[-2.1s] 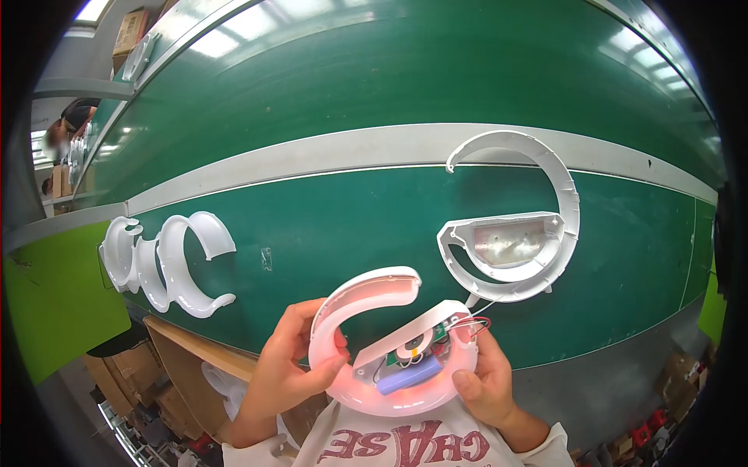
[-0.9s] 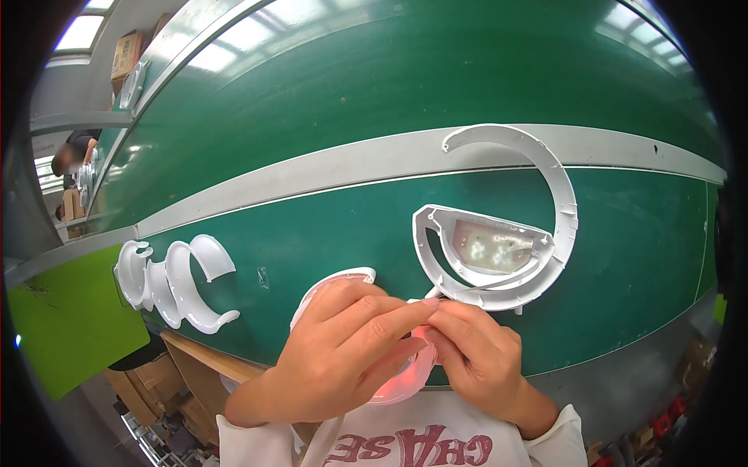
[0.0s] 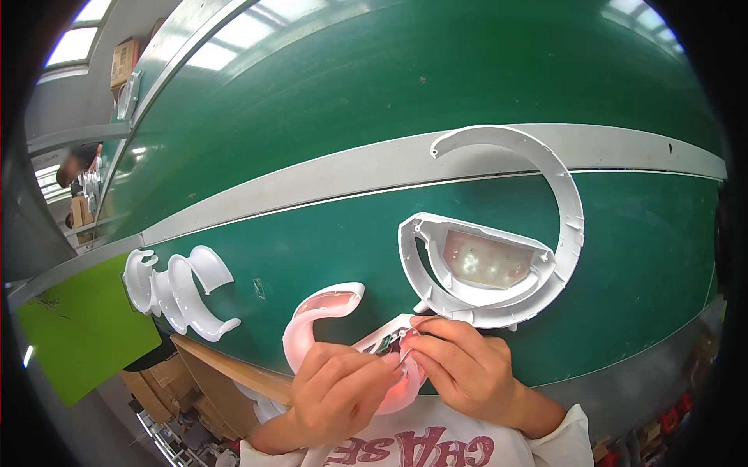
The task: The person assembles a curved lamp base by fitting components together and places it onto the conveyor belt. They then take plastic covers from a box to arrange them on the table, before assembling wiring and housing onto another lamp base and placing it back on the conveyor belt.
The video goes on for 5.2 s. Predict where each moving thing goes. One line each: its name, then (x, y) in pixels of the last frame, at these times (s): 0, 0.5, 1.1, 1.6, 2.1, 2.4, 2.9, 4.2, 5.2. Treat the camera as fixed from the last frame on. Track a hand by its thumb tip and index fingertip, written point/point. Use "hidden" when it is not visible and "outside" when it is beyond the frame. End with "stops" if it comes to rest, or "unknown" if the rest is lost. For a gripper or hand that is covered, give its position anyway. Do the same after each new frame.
left hand: (389, 376)/(396, 362) (383, 366)/(378, 361) (386, 349)/(376, 339) (387, 352)/(383, 338) (380, 363)/(371, 347) (301, 384)/(288, 378) (324, 404)/(311, 397) (393, 371)/(386, 354) (396, 373)/(385, 354)
right hand: (414, 358)/(416, 335) (413, 355)/(412, 337) (416, 349)/(410, 334) (426, 358)/(417, 345) (424, 356)/(410, 337) (426, 360)/(415, 343) (435, 383)/(416, 376) (436, 358)/(412, 343) (435, 357)/(412, 339)

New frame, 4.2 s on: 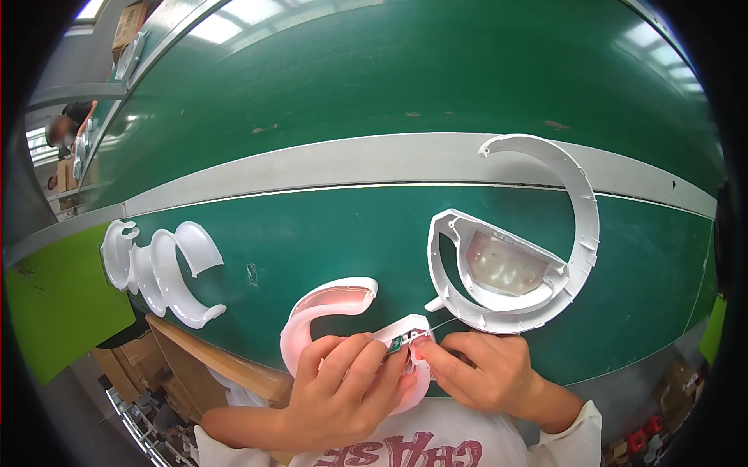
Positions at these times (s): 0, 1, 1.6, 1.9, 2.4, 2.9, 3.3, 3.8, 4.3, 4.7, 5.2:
pink-lit curved lamp base with battery and wiring: (359, 347) (359, 347) (359, 349) (363, 352) (355, 363) (336, 386) outside hidden hidden hidden hidden
white G-shaped lamp housing half: (515, 239) (515, 239) (515, 239) (515, 239) (512, 247) (514, 257) (611, 172) hidden hidden hidden hidden
left hand: (401, 373)/(396, 356) (404, 376)/(396, 356) (376, 389)/(374, 372) (302, 386)/(272, 340) (335, 391)/(297, 337) (336, 399)/(291, 332) (311, 323)/(283, 242) (349, 21)/(336, 21) (422, 278)/(426, 271) (402, 290)/(405, 295) (403, 284)/(407, 293)
right hand: (441, 361)/(423, 345) (441, 361)/(424, 342) (442, 361)/(422, 345) (472, 372)/(466, 360) (515, 322)/(514, 302) (522, 326)/(516, 313) (578, 258)/(586, 240) (584, 54)/(582, 26) (440, 282)/(451, 283) (427, 279)/(438, 287) (429, 279)/(437, 285)

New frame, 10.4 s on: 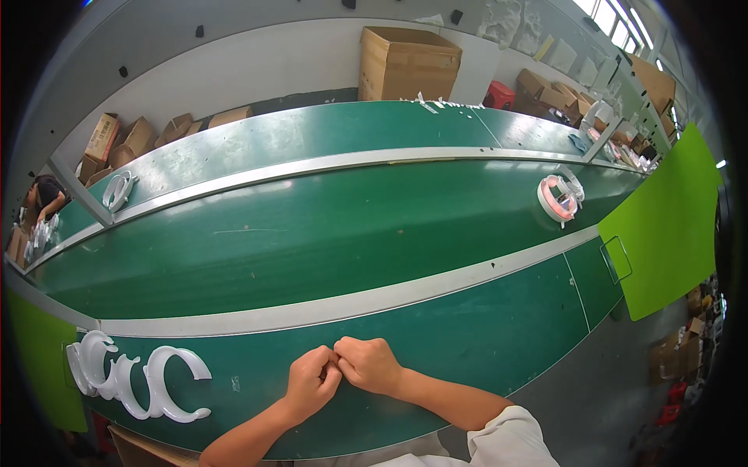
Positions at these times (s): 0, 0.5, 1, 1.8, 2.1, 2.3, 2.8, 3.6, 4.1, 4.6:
left hand: (331, 362)/(333, 365) (332, 362)/(333, 365) (334, 363)/(333, 364) (326, 352)/(326, 349) (326, 350)/(326, 345) (331, 350)/(329, 346) stops

